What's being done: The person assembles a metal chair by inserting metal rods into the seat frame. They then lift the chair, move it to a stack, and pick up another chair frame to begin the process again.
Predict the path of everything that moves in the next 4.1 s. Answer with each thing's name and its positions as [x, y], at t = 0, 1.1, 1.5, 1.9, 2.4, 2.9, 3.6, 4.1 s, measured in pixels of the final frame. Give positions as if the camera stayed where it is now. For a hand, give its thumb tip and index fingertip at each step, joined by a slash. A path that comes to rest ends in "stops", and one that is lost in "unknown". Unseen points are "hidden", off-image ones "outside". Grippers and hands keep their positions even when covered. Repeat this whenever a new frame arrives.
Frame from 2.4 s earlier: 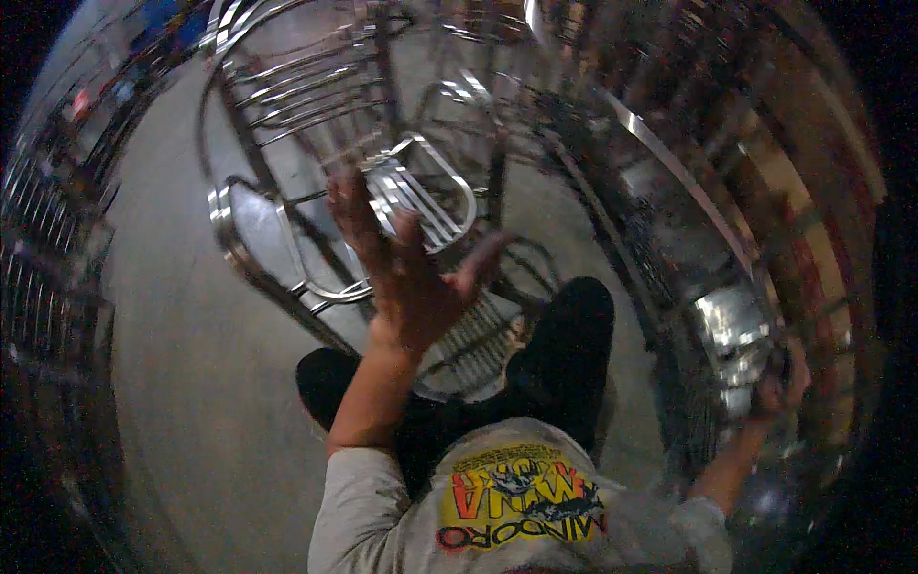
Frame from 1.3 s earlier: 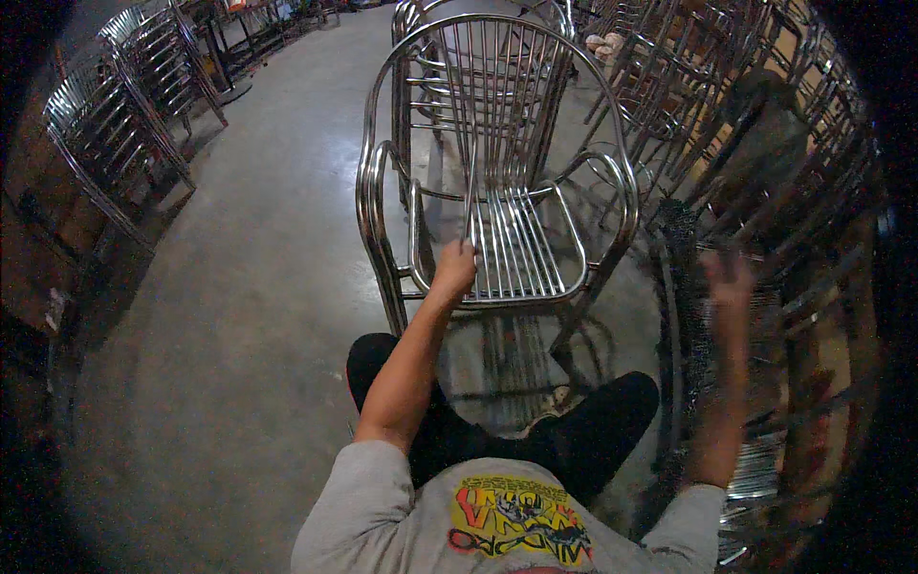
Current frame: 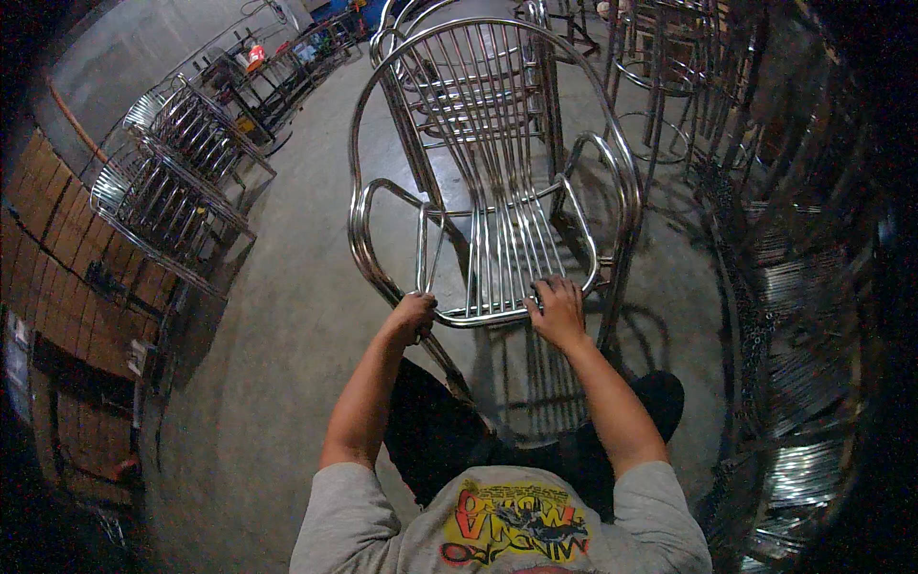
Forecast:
bent steel rod: [442, 222] [461, 209] [462, 207] [460, 207] [452, 212] [453, 212] [461, 214] [461, 214]
left hand: [434, 295]/[432, 305] [473, 253]/[474, 259] [472, 261]/[470, 269] [465, 271]/[460, 270] [466, 281]/[460, 277] [464, 285]/[456, 273] [441, 246]/[436, 233] [430, 242]/[426, 230]

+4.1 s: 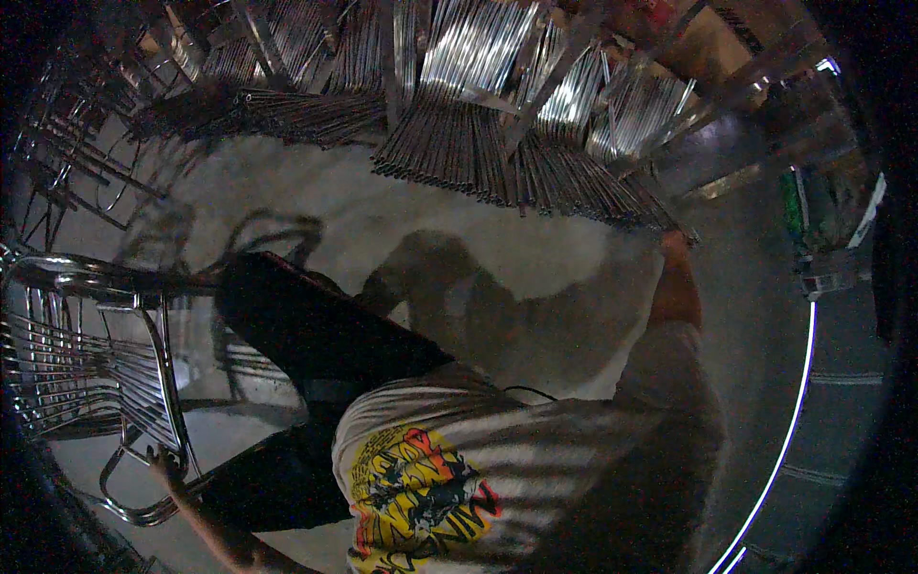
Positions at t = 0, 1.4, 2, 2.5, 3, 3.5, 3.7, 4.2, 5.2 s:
bent steel rod: hidden hidden [71, 437] [131, 397] [132, 423] [100, 370] [93, 321] [93, 325] [97, 329]
left hand: [158, 443]/[151, 442] [153, 372]/[120, 345] [127, 442]/[138, 413] [139, 387]/[134, 361] [122, 432]/[125, 426] [109, 368]/[109, 368] [149, 372]/[138, 373] stops

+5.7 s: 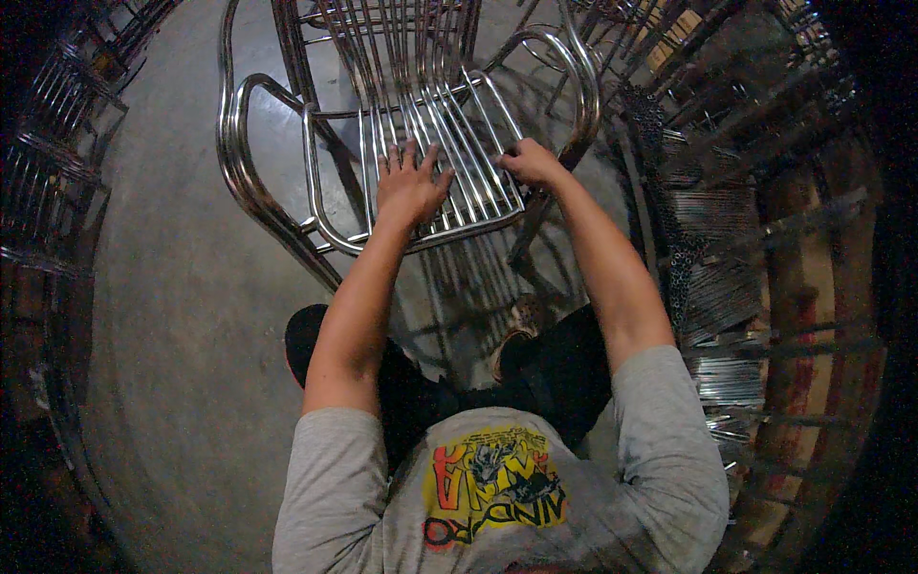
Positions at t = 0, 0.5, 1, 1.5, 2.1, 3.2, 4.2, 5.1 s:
bent steel rod: [465, 77] [599, 206] [295, 117] [480, 78] [469, 89] [457, 85] [454, 82] hidden
left hand: [450, 172]/[431, 143] [509, 156]/[501, 140] outside [452, 181]/[433, 148] unknown
right hand: [495, 160]/[509, 164] [665, 238]/[649, 221] [564, 214]/[569, 172] [553, 188]/[554, 194] [538, 176]/[539, 189] [494, 151]/[512, 152] [498, 157]/[508, 150] [683, 508]/[677, 511]

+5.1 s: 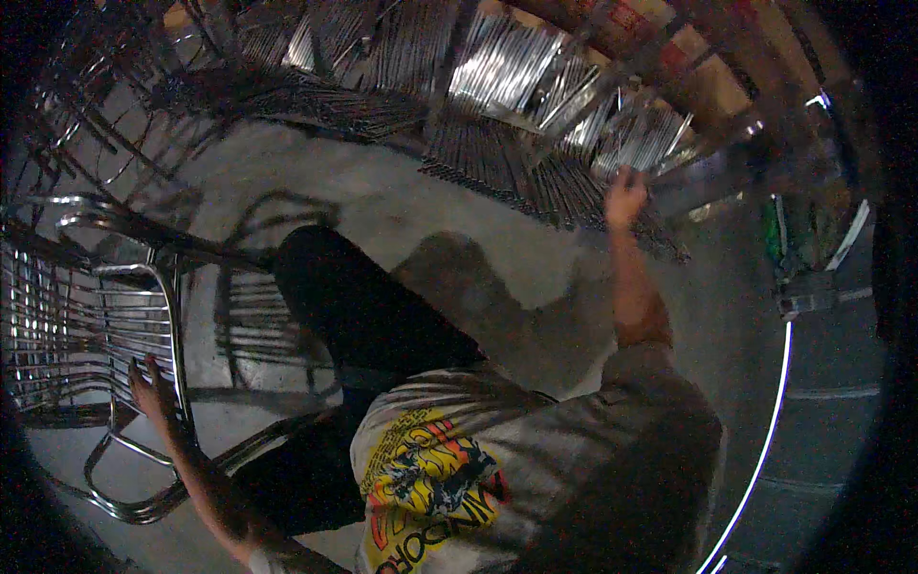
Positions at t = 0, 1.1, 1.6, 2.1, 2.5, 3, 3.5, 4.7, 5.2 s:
bent steel rod: hidden hidden hidden hidden [140, 278] [148, 436] [145, 443] hidden [127, 422]
left hand: [148, 359]/[130, 360] [152, 398]/[141, 397] [147, 388]/[135, 390] [165, 393]/[142, 386] [107, 408]/[100, 364] [94, 461]/[91, 420] [94, 448]/[93, 427] unknown
right hand: [621, 166]/[623, 173] [646, 243]/[653, 246] [772, 118]/[785, 121] unknown

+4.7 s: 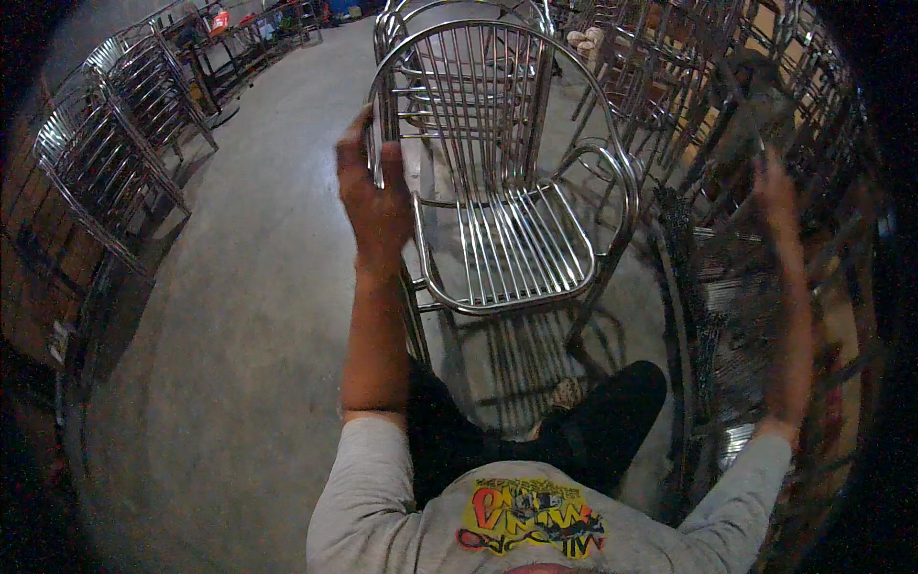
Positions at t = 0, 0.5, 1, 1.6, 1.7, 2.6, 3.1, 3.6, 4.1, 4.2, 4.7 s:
bent steel rod: [734, 89] [436, 217] [431, 203] [453, 203] [435, 198] [451, 202] [431, 198] [440, 197] [464, 201] [464, 201] [447, 199]
left hand: [406, 146]/[372, 117] [395, 195]/[367, 174] [395, 196]/[366, 176] [390, 194]/[365, 174] [391, 195]/[373, 178] [458, 256]/[452, 261] [440, 240]/[442, 247] [441, 243]/[441, 250] [450, 243]/[446, 229] [479, 246]/[475, 223] [482, 280]/[466, 254]
right hand: [750, 171]/[750, 150] [491, 290]/[495, 283] [481, 269]/[484, 264] [471, 263]/[473, 265] [456, 266]/[459, 270] [490, 310]/[473, 324] [482, 299]/[475, 304] [485, 299]/[477, 302] [532, 317]/[531, 320] [572, 272]/[572, 271] [634, 183]/[648, 171]

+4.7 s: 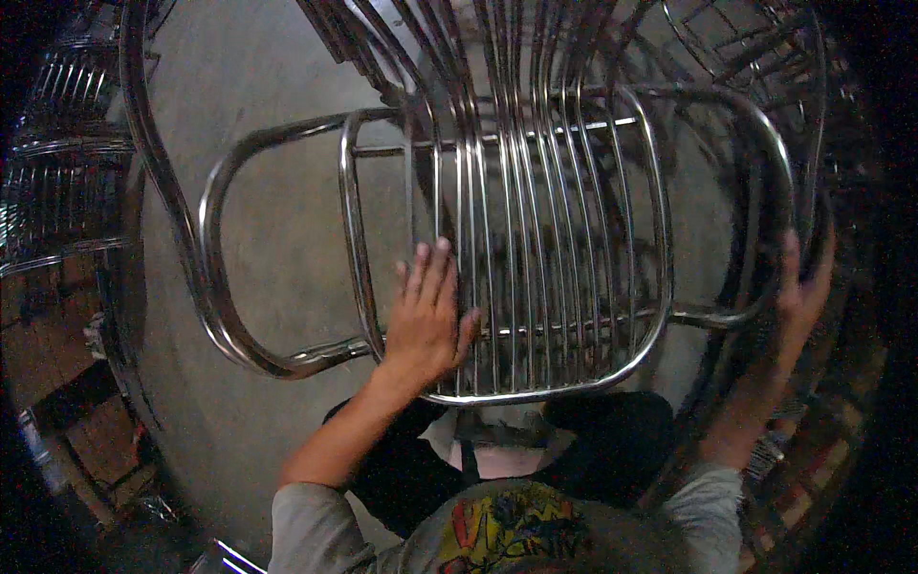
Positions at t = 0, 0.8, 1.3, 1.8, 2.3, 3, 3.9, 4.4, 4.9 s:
bent steel rod: [409, 143] [411, 153] [392, 153] [388, 153] [414, 150] [384, 152] stops
left hand: [472, 309]/[447, 256] [481, 313]/[443, 259] [467, 309]/[438, 257] [458, 308]/[439, 254] [470, 305]/[437, 252] [476, 298]/[447, 245] [448, 256]/[417, 205] unknown
right hand: [789, 231]/[814, 208] [767, 159]/[809, 170] [772, 163]/[809, 168] [774, 155]/[811, 161] [770, 151]/[807, 160] [770, 158]/[807, 161] [770, 172]/[808, 173] stops

